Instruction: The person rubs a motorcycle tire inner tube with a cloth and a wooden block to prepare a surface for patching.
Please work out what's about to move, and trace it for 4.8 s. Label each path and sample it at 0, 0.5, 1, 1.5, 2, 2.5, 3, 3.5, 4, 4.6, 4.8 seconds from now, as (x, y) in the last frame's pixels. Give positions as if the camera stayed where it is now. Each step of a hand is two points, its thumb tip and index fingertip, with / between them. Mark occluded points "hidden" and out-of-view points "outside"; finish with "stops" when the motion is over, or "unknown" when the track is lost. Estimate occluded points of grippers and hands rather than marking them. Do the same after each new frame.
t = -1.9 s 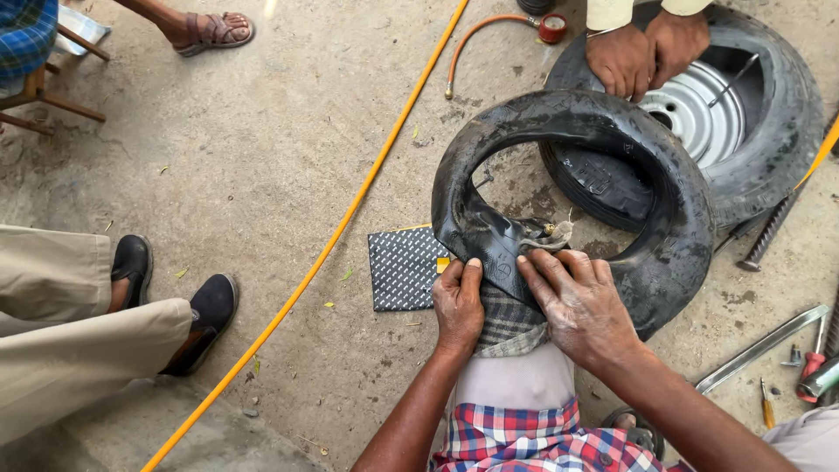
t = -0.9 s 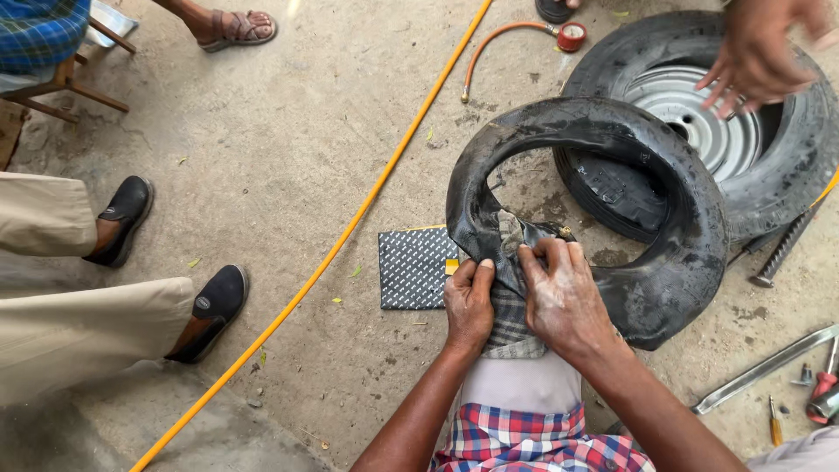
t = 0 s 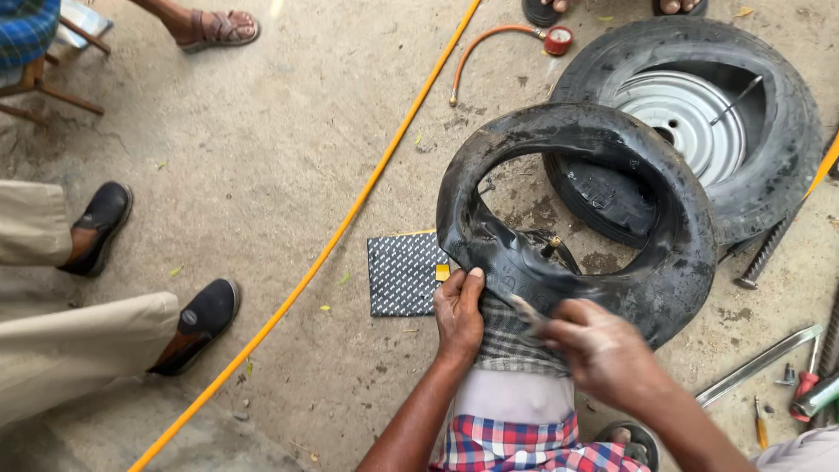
black rubber inner tube: (577, 223) (585, 221) (605, 221) (599, 215) (607, 218) (620, 226) (606, 222) (609, 234) (617, 227) stops
grey checked cloth: (518, 338) (518, 327) (534, 330) (535, 336) (521, 324) (524, 329) (534, 339) (504, 324) (531, 347) (511, 327) (512, 338)
left hand: (478, 268)/(479, 294) (486, 266)/(489, 293) (487, 267)/(488, 296) (485, 266)/(484, 293) (485, 267)/(479, 298) (483, 266)/(484, 295) (484, 265)/(482, 294) (479, 269)/(481, 294) (480, 275)/(469, 284) (490, 354)/(456, 293) (438, 315)/(504, 328)
right hand: (560, 332)/(533, 327) (555, 301)/(539, 263) (584, 289)/(575, 263) (610, 325)/(603, 306) (559, 305)/(548, 272) (557, 282)/(537, 249) (605, 347)/(592, 315) (533, 318)/(510, 283) (613, 384)/(595, 368) (560, 359)/(559, 340) (553, 364)/(554, 349)

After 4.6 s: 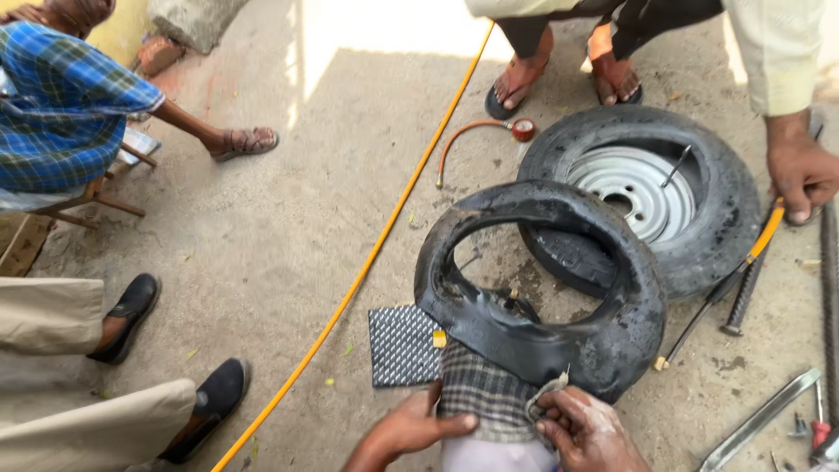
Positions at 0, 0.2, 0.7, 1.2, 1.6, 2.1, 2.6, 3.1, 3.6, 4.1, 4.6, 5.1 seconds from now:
black rubber inner tube: (540, 288) (540, 288) (540, 288) (540, 288) (540, 288) (540, 288) (530, 283) (542, 277) (566, 292) (594, 321) (584, 332) (590, 347)
grey checked cloth: (496, 396) (501, 407) (496, 414) (491, 407) (486, 390) (503, 401) (516, 425) stops
left hand: (474, 422)/(443, 367) (414, 380)/(479, 391) (451, 376)/(394, 345) (448, 422)/(430, 395) (406, 346)/(461, 368) (473, 380)/(444, 351) (448, 337)/(452, 338) (471, 277)/(483, 271) (478, 294)/(485, 280) (507, 324)/(481, 295) (517, 326)/(504, 309) (519, 318)/(515, 341)
right hand: (549, 427)/(545, 407) (545, 434)/(544, 419) (546, 437)/(548, 422) (537, 420)/(538, 403) (540, 419)/(543, 406) (552, 386)/(544, 377) (526, 308)/(520, 300) (560, 290)/(552, 284) (561, 313)/(541, 308) (580, 326)/(570, 299) (580, 345)/(570, 314) (561, 353)/(555, 323)

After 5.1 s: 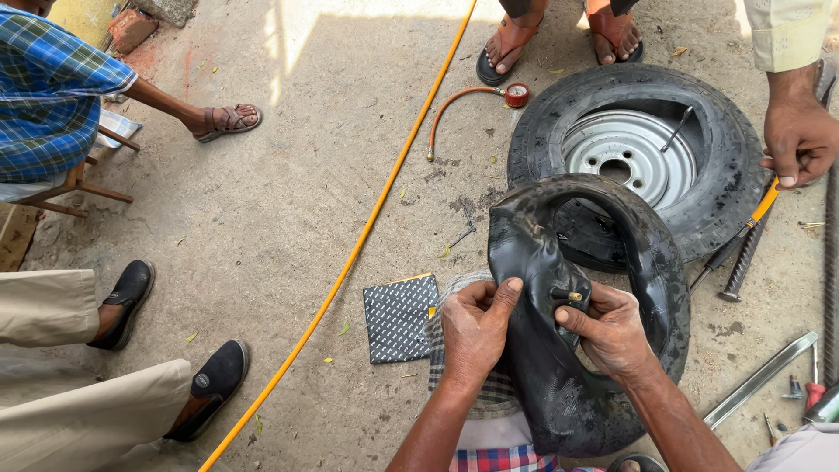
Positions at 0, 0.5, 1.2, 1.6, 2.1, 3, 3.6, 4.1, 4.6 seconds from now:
black rubber inner tube: (590, 312) (575, 303) (532, 271) (532, 269) (527, 257) (653, 280) outside (725, 260) (540, 286)
left hand: (518, 281)/(515, 305) (478, 299)/(490, 319) (460, 302)/(487, 305) (458, 299)/(484, 304) (449, 309)/(479, 306) outside outside (530, 323)/(563, 316) (501, 337)/(521, 338)
right hand: (562, 315)/(556, 285) (535, 316)/(527, 280) (528, 295)/(517, 270) (516, 284)/(506, 262) (558, 378)/(570, 314) outside outside unknown

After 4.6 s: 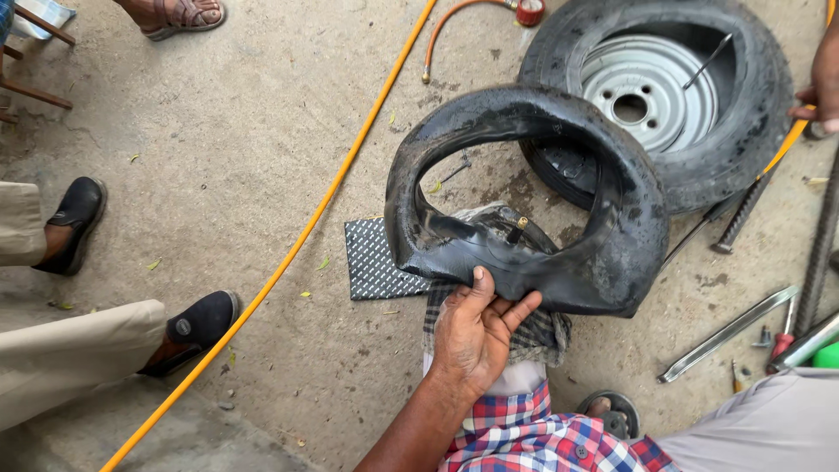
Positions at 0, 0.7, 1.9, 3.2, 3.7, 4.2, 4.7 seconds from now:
black rubber inner tube: (527, 202) (516, 207) (533, 200) (548, 223) (538, 220) (516, 204) (529, 212)
wooden sanding block with orange handle: hidden (559, 268) (565, 217) (550, 283) (514, 244) (491, 212) (559, 250)
left hand: (478, 270)/(499, 273) (507, 288)/(506, 277) (518, 287)/(517, 274) (524, 305)/(530, 301) (520, 301)/(523, 291) (515, 297)/(514, 288) (508, 296)/(508, 287)

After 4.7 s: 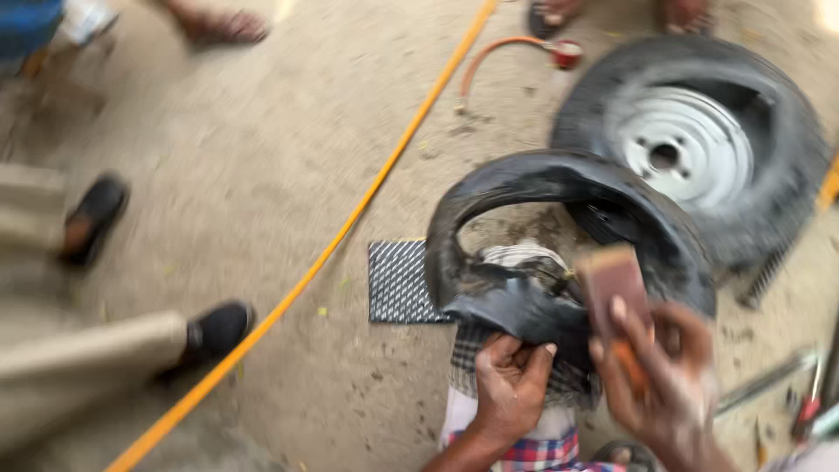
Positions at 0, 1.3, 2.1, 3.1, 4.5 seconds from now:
black rubber inner tube: (570, 257) (572, 260) (557, 248) (562, 257) (549, 249)
wooden sanding block with orange handle: (619, 312) (621, 326) (552, 298) (572, 329) (577, 320)
right hand: (567, 328)/(581, 287) (610, 366)/(644, 310) (553, 319)/(557, 272) (588, 367)/(617, 322) (591, 359)/(609, 301)

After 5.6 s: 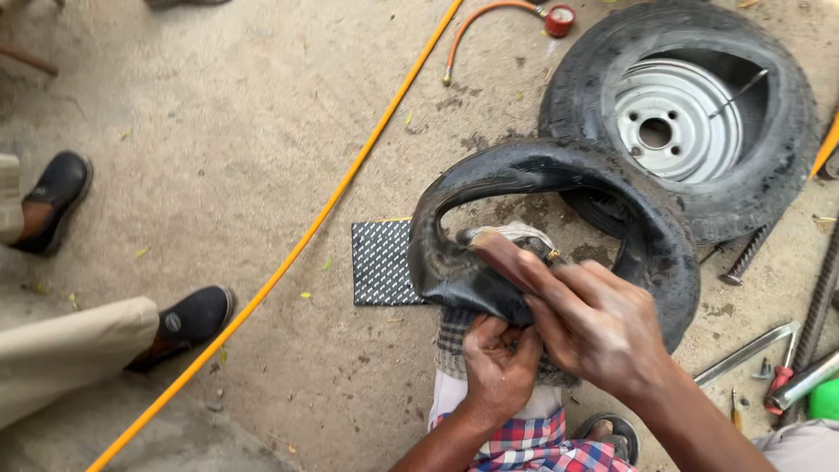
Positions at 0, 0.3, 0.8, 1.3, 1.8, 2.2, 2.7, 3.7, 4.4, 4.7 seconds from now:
black rubber inner tube: (553, 244) (558, 238) (538, 235) (535, 227) (553, 246) (544, 239) (542, 239) (563, 250) (531, 240) (531, 234)
wooden sanding block with orange handle: (514, 265) (565, 304) (513, 267) (476, 244) (537, 238) (524, 240) (590, 265) (564, 323) (551, 309) (547, 238)
left hand: (537, 327)/(538, 321) (542, 323)/(541, 324) (530, 315)/(527, 310) (528, 313)/(521, 314) (538, 323)/(532, 329) (533, 325)/(534, 322) (523, 320)/(526, 310) (538, 329)/(547, 324) (520, 321)/(522, 313) (527, 320)/(526, 321)
right hand: (558, 309)/(558, 267) (567, 319)/(568, 268) (549, 304)/(542, 259) (539, 289)/(527, 243) (560, 300)/(560, 256) (555, 299)/(553, 267) (570, 304)/(595, 257) (560, 339)/(574, 291) (530, 332)/(538, 283) (549, 294)/(565, 243)

